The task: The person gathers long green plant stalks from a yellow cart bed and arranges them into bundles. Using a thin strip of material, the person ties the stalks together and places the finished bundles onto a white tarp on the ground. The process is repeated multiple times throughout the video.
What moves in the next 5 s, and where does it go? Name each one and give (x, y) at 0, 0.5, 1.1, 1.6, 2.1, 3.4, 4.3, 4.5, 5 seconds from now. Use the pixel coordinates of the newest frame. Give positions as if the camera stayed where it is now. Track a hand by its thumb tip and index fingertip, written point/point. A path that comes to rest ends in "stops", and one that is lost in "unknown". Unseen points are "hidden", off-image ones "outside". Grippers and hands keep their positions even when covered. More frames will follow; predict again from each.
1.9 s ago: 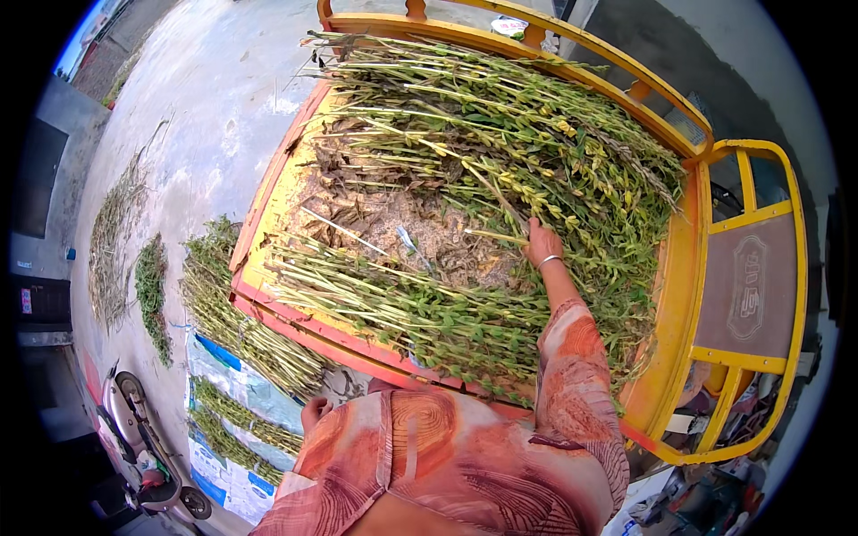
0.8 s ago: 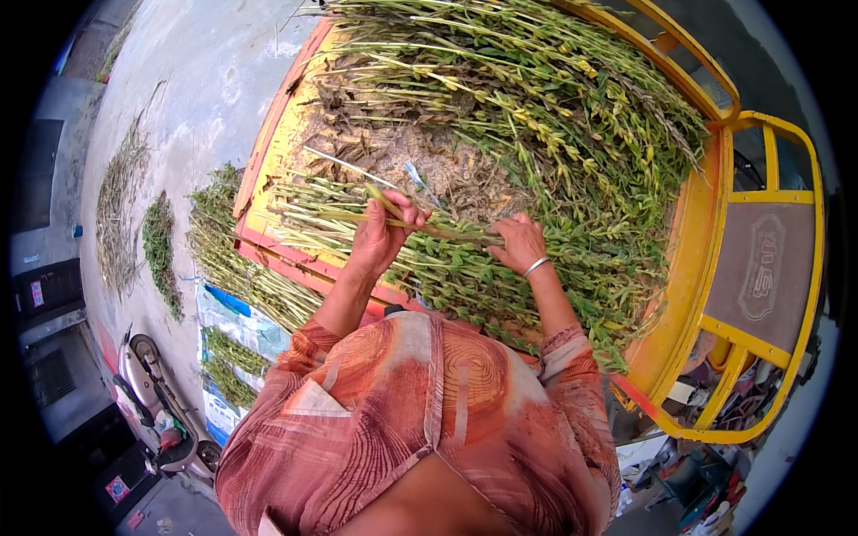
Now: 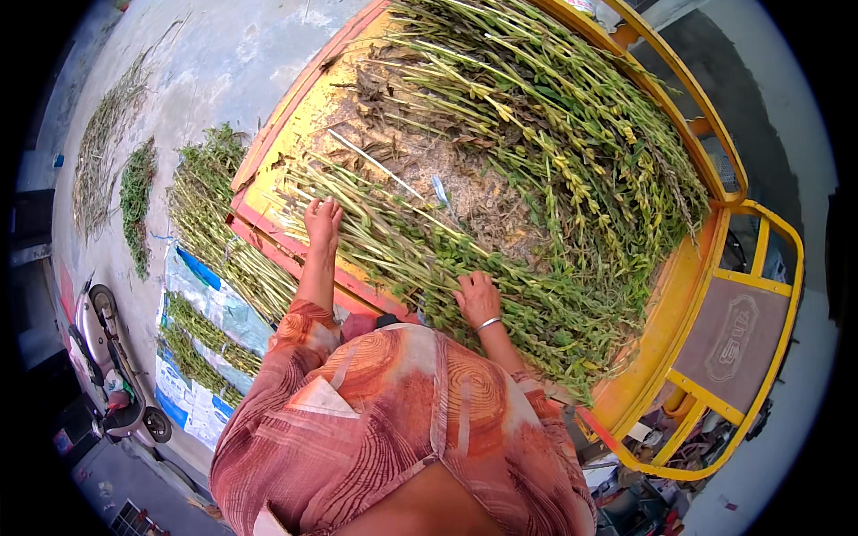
pale blue tying strip: (440, 192) (440, 192) (440, 192) (440, 192) (440, 192) (454, 226) (444, 239) (464, 231) (466, 242)
stalk with yellow pods: (516, 123) (516, 123) (495, 149) (439, 259) (416, 271) (421, 260) stops
left hand: (329, 197)/(319, 197) (428, 259)/(433, 231) (461, 183)/(448, 167) (399, 226)/(403, 221) (368, 239)/(369, 235) (383, 239)/(374, 233) (420, 316)/(417, 320) (416, 323)/(415, 328) (416, 313)/(411, 315)
right hand: (456, 295)/(462, 281) (550, 163)/(574, 140) (543, 204)/(554, 184) (499, 286)/(517, 282) (387, 271)/(395, 243) (459, 227)/(457, 226) (449, 243)/(450, 242) (469, 234)/(464, 236) (474, 245)/(470, 246)

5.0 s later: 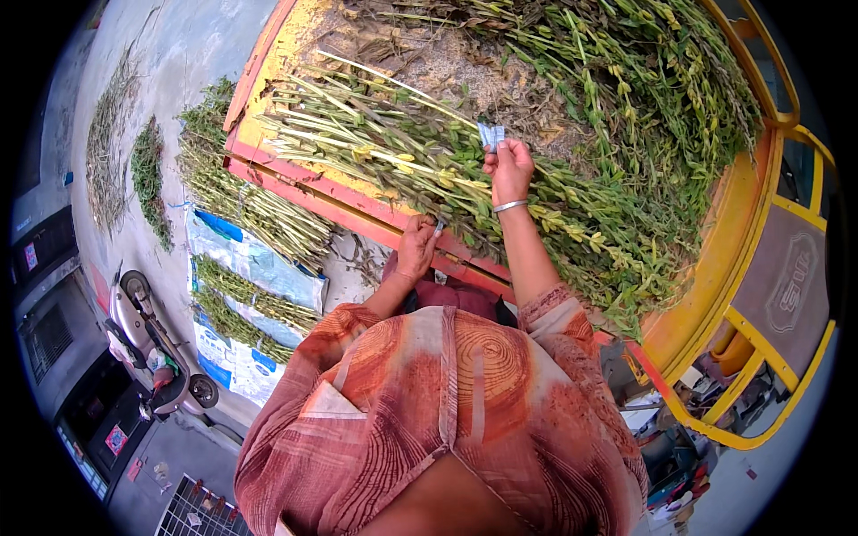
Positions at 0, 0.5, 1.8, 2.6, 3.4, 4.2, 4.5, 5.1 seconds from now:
bundle of long green stalks: (463, 185) (470, 186) (479, 167) (492, 166) (506, 170) (525, 163) stops
pale blue tying strip: (491, 138) (480, 134) (476, 157) (476, 159) (477, 141) (488, 124) (486, 130) (497, 125)
stalk with yellow pods: (445, 178) (445, 160) hidden hidden (509, 190) (528, 180) stops
left hand: (438, 233)/(432, 235) (491, 187)/(485, 199) (458, 165)/(458, 156) (465, 163)/(463, 157) (467, 163)/(466, 159) (476, 150)/(476, 146) (474, 152)/(474, 148) (488, 149)/(488, 145)
right hand: (502, 140)/(497, 142) (484, 129)/(486, 131) (480, 188)/(476, 189) (466, 177)/(461, 179) (458, 164)/(453, 169) (461, 158)/(465, 162) (465, 167)/(467, 167) (469, 173)/(471, 182)

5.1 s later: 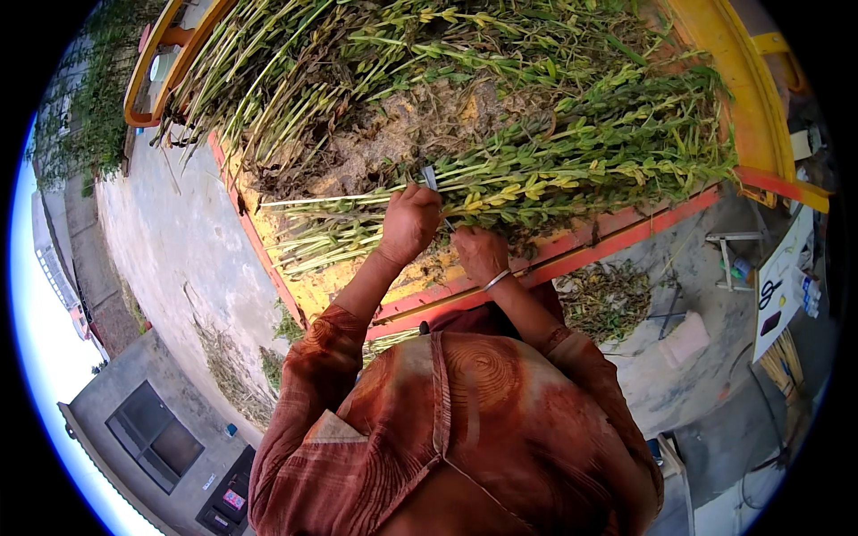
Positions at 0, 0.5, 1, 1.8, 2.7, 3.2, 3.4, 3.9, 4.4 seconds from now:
bundle of long green stalks: (476, 190) (482, 201) (487, 201) (488, 215) stops
pale blue tying strip: (432, 185) (444, 210) (443, 200) (448, 219) (447, 226) (448, 231) (449, 231) (436, 209) (443, 203)
stalk with yellow pods: (488, 200) (502, 199) (504, 208) (506, 218) stops
left hand: (439, 216)/(434, 214) (443, 206)/(441, 217) (454, 232)/(447, 233) (453, 253)/(452, 255) (455, 254)/(455, 251) (447, 255)/(451, 254) (447, 254)/(450, 251) (435, 229)/(430, 230) (443, 225)/(443, 215)
right hand: (453, 237)/(462, 240) (452, 248)/(450, 251) (451, 244)/(456, 245) (451, 255)/(453, 252) (467, 257)/(468, 268) (471, 267)/(481, 275) (457, 260)/(468, 257) (446, 237)/(445, 241) (456, 245)/(457, 242)

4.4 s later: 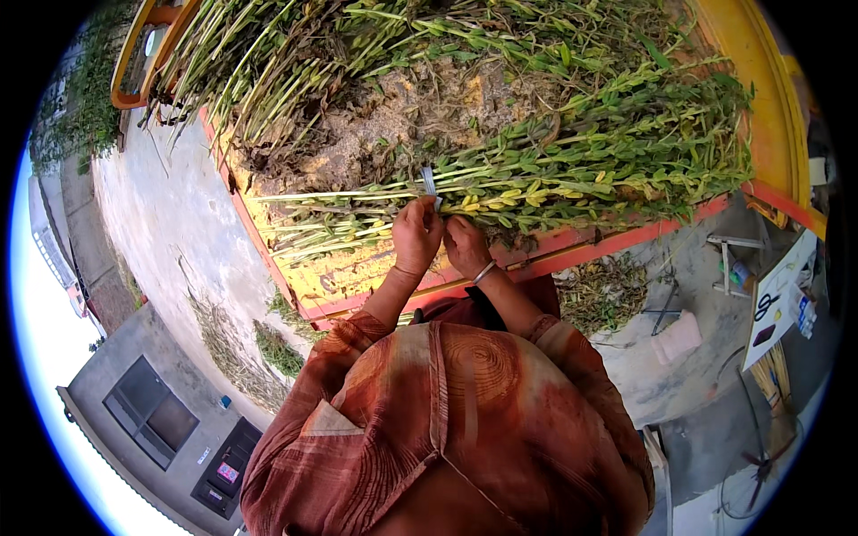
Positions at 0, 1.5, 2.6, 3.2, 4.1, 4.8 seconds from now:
pale blue tying strip: (432, 190) (441, 209) stops
left hand: (431, 215)/(431, 205) (449, 237)/(446, 235) (450, 244)/(447, 240) (446, 245)/(435, 237) (445, 240)/(442, 238) (434, 223)/(425, 230)
right hand: (444, 236)/(446, 233) (467, 257)/(468, 254) (461, 234)/(457, 224) (455, 232)/(460, 229) (459, 221)/(452, 212) (445, 215)/(445, 215)

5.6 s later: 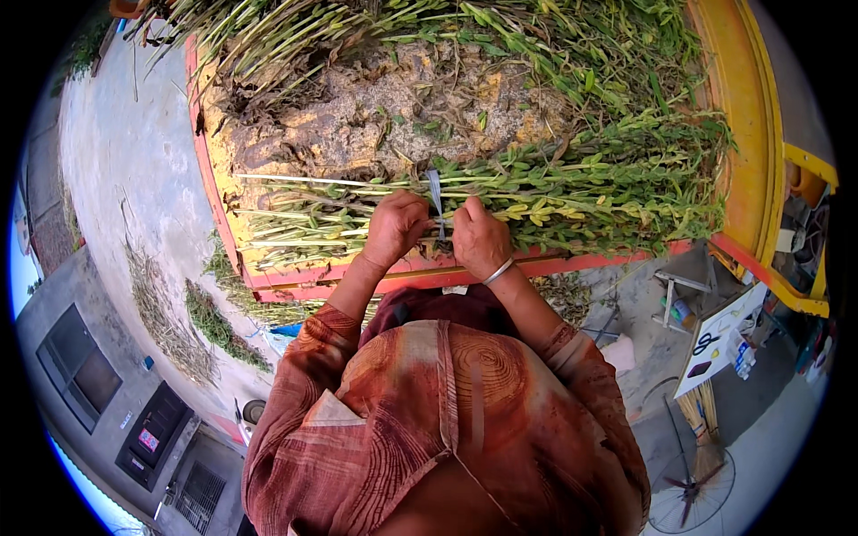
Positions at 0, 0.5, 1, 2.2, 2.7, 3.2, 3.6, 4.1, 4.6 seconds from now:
bundle of long green stalks: (472, 208) (472, 208) (475, 201) (485, 206) (482, 216) (433, 256) (447, 321) (438, 451) (372, 459)
pale blue tying strip: (438, 212) (441, 220) (441, 220) (441, 220) (440, 236) (431, 253) (463, 318) (450, 462) (404, 456)
stalk with yellow pods: (515, 210) (515, 210) (496, 225) hidden hidden hidden hidden hidden hidden
left hand: (429, 225)/(421, 219) (421, 215)/(408, 182) (418, 191)/(407, 183) (393, 360)/(391, 361) (366, 367)/(363, 367) (378, 194)/(368, 179) (453, 339)/(427, 293) (445, 535)/outside (417, 500)/(396, 503)
right hand: (457, 224)/(462, 226) (456, 266)/(464, 252) (531, 217)/(551, 214) (585, 351)/(599, 347) (501, 212)/(509, 207) (529, 322)/(538, 305) (564, 290)/(518, 266) (541, 418)/(506, 353) (385, 480)/(377, 460)

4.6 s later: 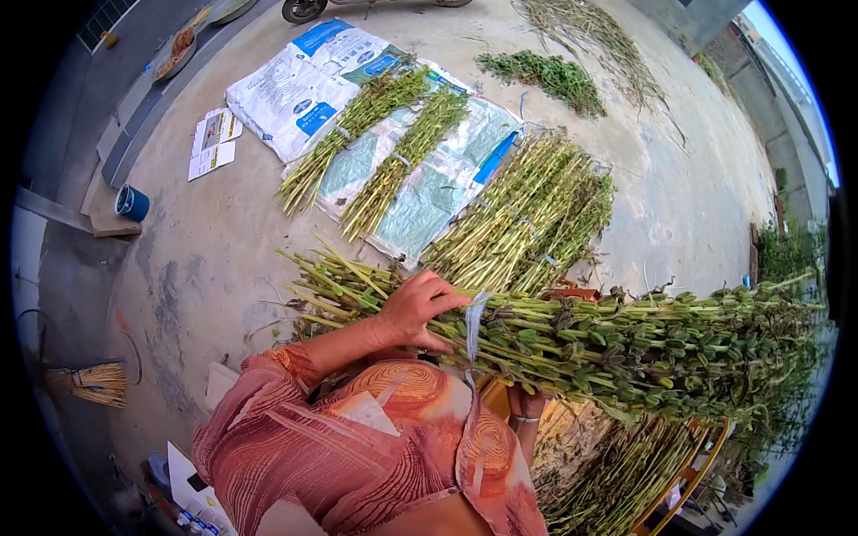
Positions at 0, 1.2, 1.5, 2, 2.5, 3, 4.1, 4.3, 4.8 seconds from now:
bundle of long green stalks: (536, 335) (455, 183) stops
pale blue tying strip: (475, 328) (363, 126) (363, 126) hidden hidden hidden hidden hidden hidden
left hand: (451, 348)/(469, 298) (340, 279)/(333, 284) (317, 272)/(315, 276) (493, 402)/(488, 400) (506, 471)/(505, 467) (484, 481)/(482, 476) outside outside outside
right hand: (545, 380)/(537, 351) (464, 398)/(470, 402) (444, 397)/(446, 397) (411, 508)/(406, 506) outside outside outside outside outside

